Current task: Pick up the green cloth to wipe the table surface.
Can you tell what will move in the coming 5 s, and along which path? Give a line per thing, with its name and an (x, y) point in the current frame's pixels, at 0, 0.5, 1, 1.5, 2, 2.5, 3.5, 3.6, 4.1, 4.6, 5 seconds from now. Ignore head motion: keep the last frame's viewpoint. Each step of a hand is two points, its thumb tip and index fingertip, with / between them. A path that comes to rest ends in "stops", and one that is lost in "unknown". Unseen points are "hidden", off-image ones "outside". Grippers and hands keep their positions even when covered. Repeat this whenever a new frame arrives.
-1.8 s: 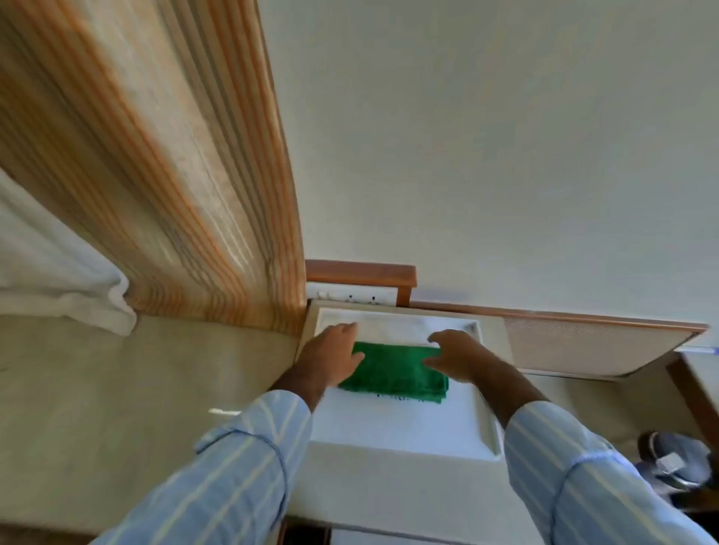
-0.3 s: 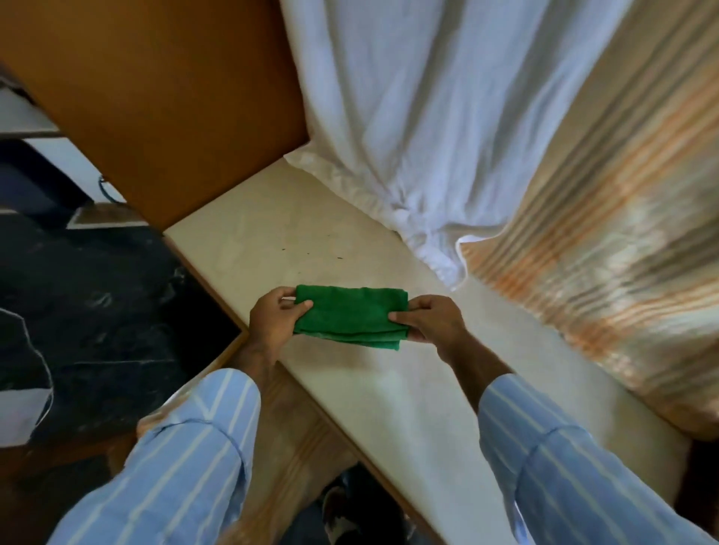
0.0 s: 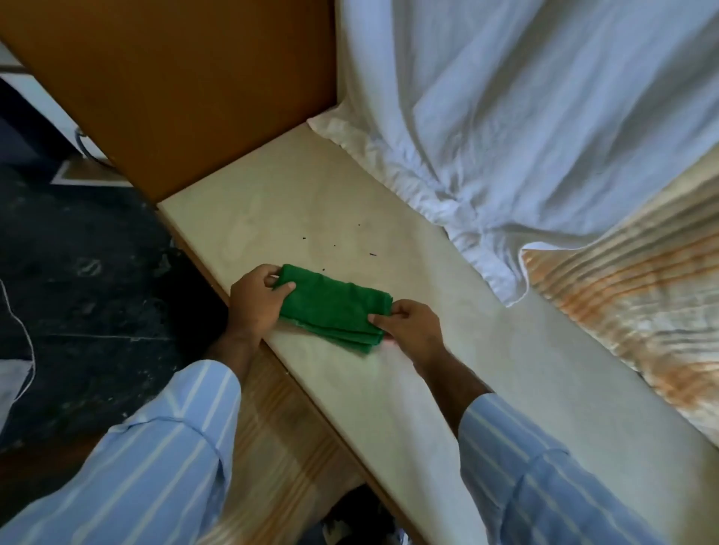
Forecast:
green cloth: (334, 306) (327, 294) (330, 269) (365, 236) (338, 281) (353, 308) (329, 258) (310, 237) (353, 273) (350, 282) (227, 348)
left hand: (294, 286)/(284, 276) (348, 294)/(308, 272) (343, 273)/(315, 246) (375, 240)/(358, 211) (344, 288)/(331, 255) (355, 319)/(367, 280) (343, 264)/(313, 236) (324, 240)/(292, 219) (369, 276)/(335, 254) (323, 276)/(312, 273) (181, 363)/(177, 353)
right hand: (369, 321)/(382, 324) (415, 281)/(423, 256) (416, 282)/(424, 253) (416, 281)/(426, 252) (418, 280)/(426, 251) (422, 280)/(426, 252) (422, 279)/(425, 250) (421, 280)/(425, 252) (425, 283)/(425, 255) (379, 280)/(385, 272) (256, 318)/(264, 312)

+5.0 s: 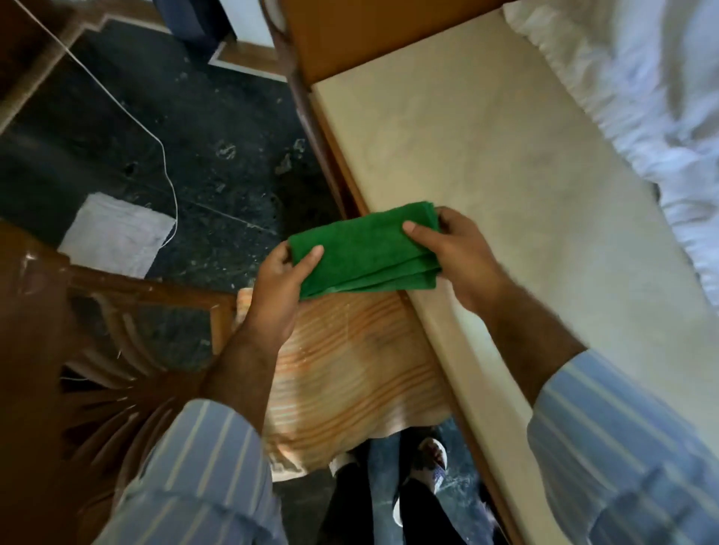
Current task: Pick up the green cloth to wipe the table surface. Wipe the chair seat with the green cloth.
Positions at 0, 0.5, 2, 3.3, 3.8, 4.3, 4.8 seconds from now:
green cloth: (365, 251) (311, 351) (337, 330) (330, 448) (340, 338) (354, 434) (279, 362)
left hand: (321, 251)/(317, 241) (276, 344)/(275, 336) (330, 340)/(340, 319) (329, 470)/(332, 429) (332, 348)/(339, 324) (337, 436)/(353, 415) (273, 382)/(276, 355)
right hand: (405, 228)/(410, 225) (339, 340)/(349, 334) (383, 300)/(389, 280) (372, 311)/(380, 286) (377, 307)/(380, 285) (370, 313)/(380, 285) (370, 313)/(381, 285)

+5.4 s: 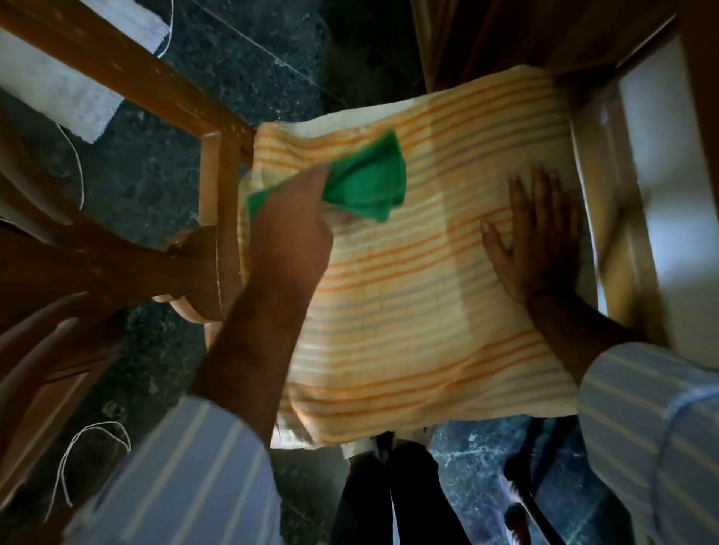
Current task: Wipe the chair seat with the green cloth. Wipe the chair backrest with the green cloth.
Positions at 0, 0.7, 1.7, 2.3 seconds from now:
green cloth: (337, 185) (365, 223) (243, 102) hidden
left hand: (307, 201)/(318, 155) (325, 217)/(300, 179) outside unknown
right hand: (490, 218)/(525, 172) (450, 187)/(469, 171) (354, 96)/(372, 75) unknown

